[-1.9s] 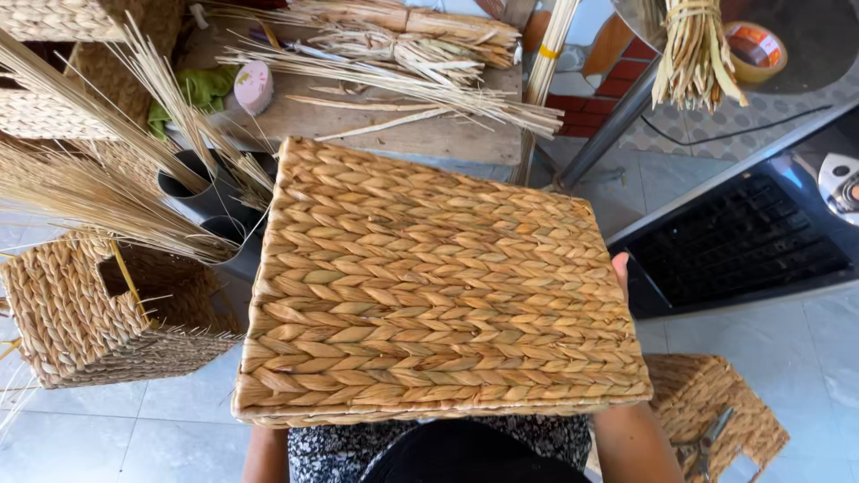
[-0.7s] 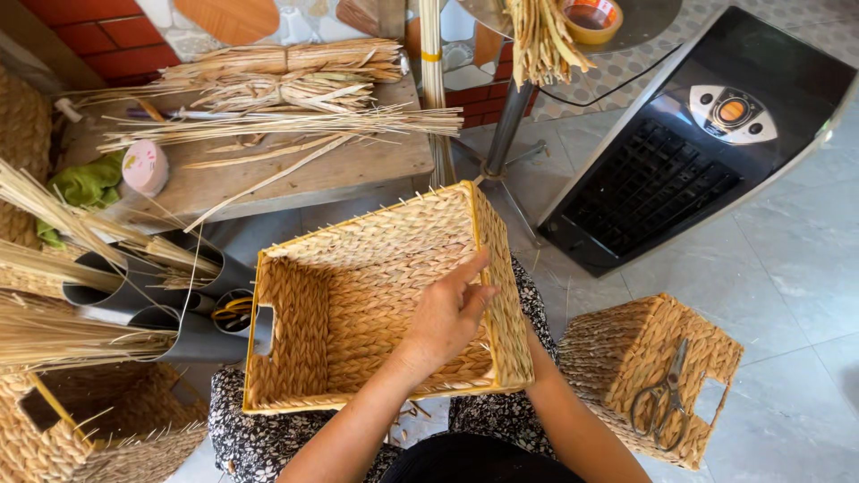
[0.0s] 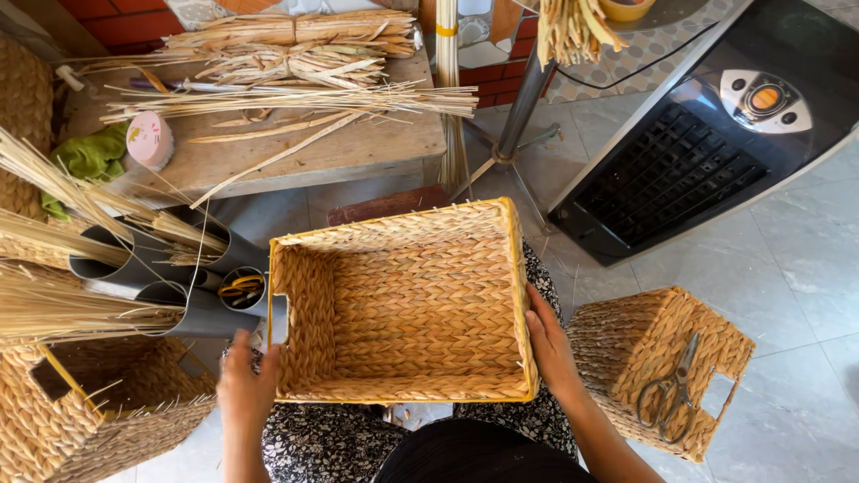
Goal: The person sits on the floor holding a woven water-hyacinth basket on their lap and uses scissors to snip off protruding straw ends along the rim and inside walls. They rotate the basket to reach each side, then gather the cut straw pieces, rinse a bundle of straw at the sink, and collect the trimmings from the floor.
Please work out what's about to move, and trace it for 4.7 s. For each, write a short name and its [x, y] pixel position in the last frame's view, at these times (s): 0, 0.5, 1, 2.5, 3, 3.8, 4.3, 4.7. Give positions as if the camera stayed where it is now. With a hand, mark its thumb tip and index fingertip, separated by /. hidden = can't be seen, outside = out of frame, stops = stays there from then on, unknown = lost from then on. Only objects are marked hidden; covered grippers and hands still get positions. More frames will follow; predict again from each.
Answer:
rectangular woven basket with yellow rim: [403, 306] [397, 297] [393, 297] [397, 288] stops
tied bundle of greenish straw: [572, 27] [572, 27] [572, 27] outside outside [290, 214] [293, 216] [281, 211]
single long greenish straw strand: hidden hidden hidden hidden hidden hidden [449, 289] [476, 299]
left hand: [273, 346]/[242, 324] [269, 373]/[269, 350] [288, 379]/[285, 356] [272, 396]/[272, 376] [258, 390]/[260, 376] [368, 246]/[381, 221] [377, 245]/[377, 222] [354, 237]/[349, 217]
right hand: [528, 313]/[529, 287] [546, 269]/[517, 254] [568, 189]/[569, 173] outside [656, 56]/[633, 48] [502, 309]/[491, 270] [469, 307]/[474, 299] [527, 336]/[531, 331]

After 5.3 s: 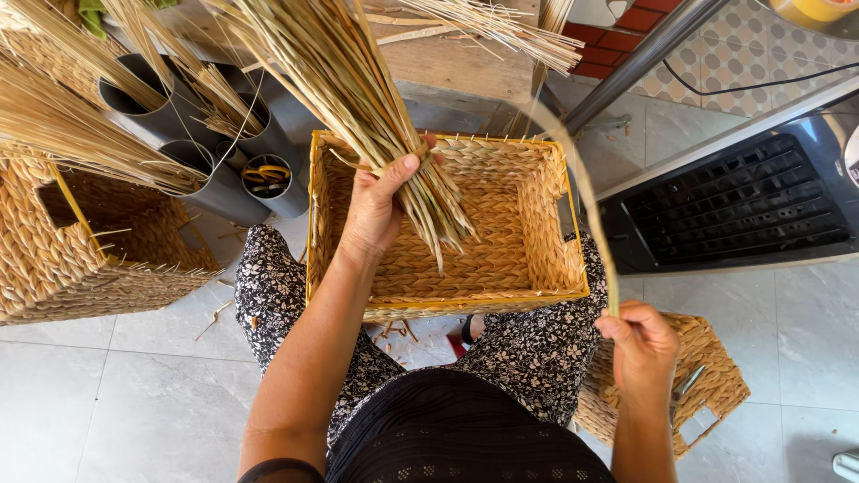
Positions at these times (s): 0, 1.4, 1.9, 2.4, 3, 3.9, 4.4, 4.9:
tied bundle of greenish straw: [356, 101] hidden outside stops
tied bundle of tan straw: outside outside outside outside outside [459, 19] [349, 145] [341, 164]
left hand: [414, 161]/[420, 137] [301, 185]/[297, 160] [319, 203]/[321, 191] [332, 221]/[335, 211] [330, 206]/[332, 196] [310, 174]/[305, 157] [360, 155]/[365, 139] [359, 181]/[356, 151]

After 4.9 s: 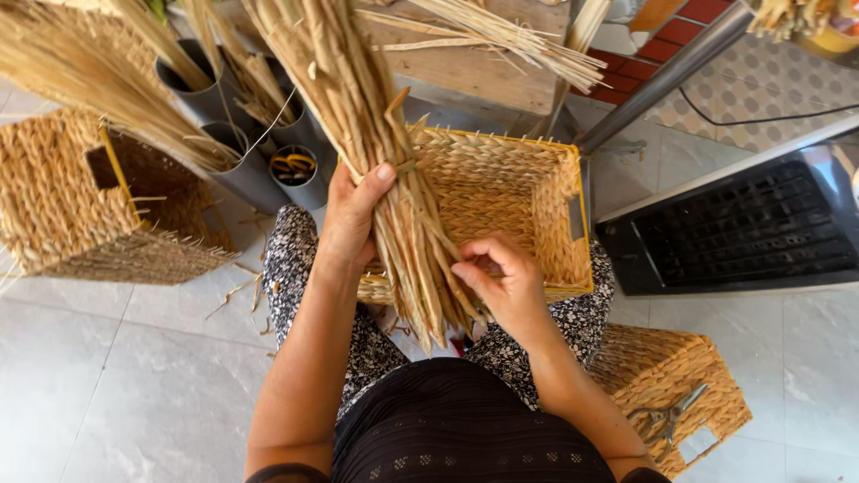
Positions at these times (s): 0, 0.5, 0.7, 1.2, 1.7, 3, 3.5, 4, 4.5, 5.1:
tied bundle of tan straw: [369, 154] [256, 134] [342, 150] [340, 150] [344, 144] [332, 138] [318, 141] [361, 157] [369, 159] [334, 160]
handful of loose straw strands: hidden [605, 183] [627, 173] [473, 218] [630, 185] [556, 207] [730, 231] [476, 215] [502, 187] [675, 212]
left hand: [385, 169]/[384, 144] [263, 147]/[303, 134] [346, 158]/[365, 143] [346, 155]/[356, 142] [353, 149]/[361, 139] [337, 143]/[352, 133] [316, 138]/[327, 126] [364, 155]/[367, 143] [381, 160]/[381, 148] [323, 146]/[351, 139]
right hand: [456, 264]/[463, 256] [607, 279]/[600, 276] [566, 263]/[556, 242] [509, 294]/[505, 295] [599, 275]/[582, 263] [561, 303]/[548, 294] [670, 272]/[656, 268] [488, 292]/[487, 279] [486, 279]/[486, 260] [595, 284]/[584, 264]

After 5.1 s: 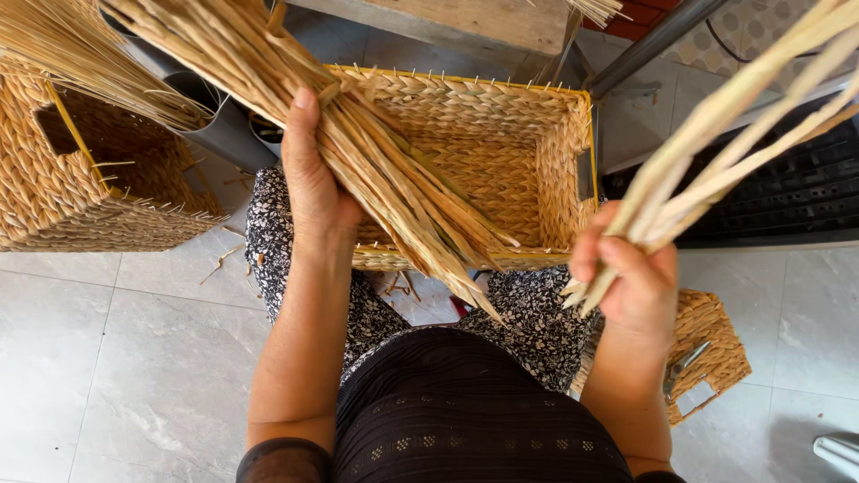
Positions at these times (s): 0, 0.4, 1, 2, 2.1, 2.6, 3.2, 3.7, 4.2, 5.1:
tied bundle of tan straw: [315, 114] [316, 111] [348, 112] [360, 124] [355, 118] [325, 114] [364, 129] [334, 122] [320, 116] [357, 117]
handful of loose straw strands: [698, 168] [457, 180] [515, 137] [478, 141] [499, 142] [737, 190] [476, 156] [671, 189] [706, 323] [522, 152]
left hand: [300, 98]/[333, 88] [306, 98]/[326, 84] [344, 100]/[361, 92] [370, 116]/[379, 109] [356, 112]/[371, 104] [296, 100]/[333, 88] [355, 113]/[376, 99] [298, 99]/[344, 89] [291, 94]/[330, 83] [360, 114]/[379, 106]
right hand: [604, 247]/[593, 226] [472, 295]/[488, 254] [493, 243]/[501, 207] [480, 239]/[486, 235] [497, 247]/[502, 239] [664, 255]/[644, 206] [482, 247]/[486, 232] [618, 293]/[610, 280] [809, 322]/[829, 300] [497, 231]/[495, 210]

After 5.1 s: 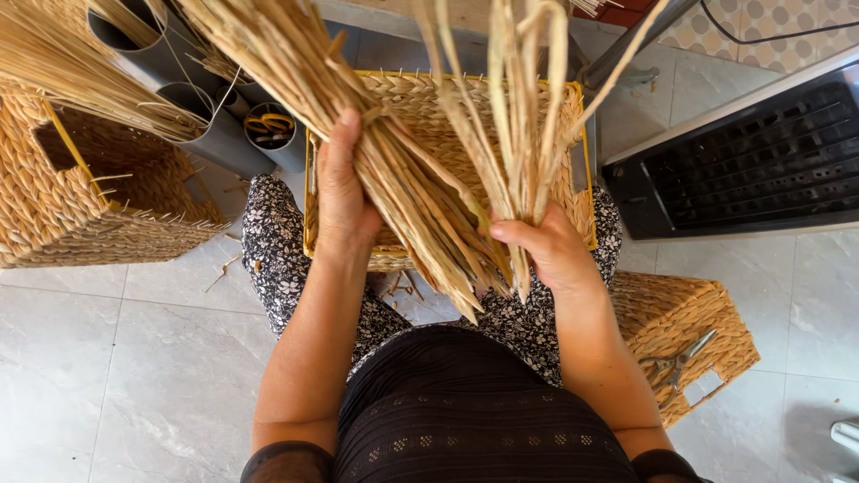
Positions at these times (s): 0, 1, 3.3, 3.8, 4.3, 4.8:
tied bundle of tan straw: [349, 121] outside outside outside outside hidden
handful of loose straw strands: [517, 148] [605, 198] [591, 202] [743, 454] outside outside
left hand: [352, 117]/[371, 108] outside unknown
right hand: [496, 228]/[492, 207] [569, 246]/[558, 244] [566, 264]/[550, 268] [664, 446]/[649, 438] outside outside

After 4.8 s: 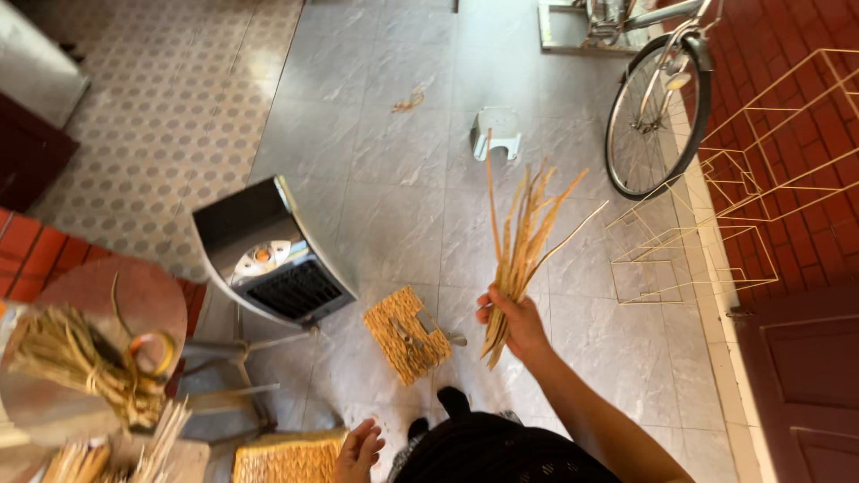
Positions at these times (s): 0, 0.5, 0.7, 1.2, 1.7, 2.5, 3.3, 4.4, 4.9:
handful of loose straw strands: [517, 262] [489, 263] [534, 261] [602, 229] [482, 111] [423, 26] outside outside outside
left hand: [376, 419]/[374, 404] [499, 357]/[494, 340] [540, 327]/[536, 330] [564, 291]/[558, 297] [481, 168]/[483, 171] [445, 64]/[445, 70] outside/[468, 8] outside outside
right hand: [494, 287]/[489, 286] [474, 322]/[476, 310] [511, 301]/[504, 299] [594, 215]/[583, 220] [499, 117]/[491, 107] [457, 85]/[461, 92] outside outside outside

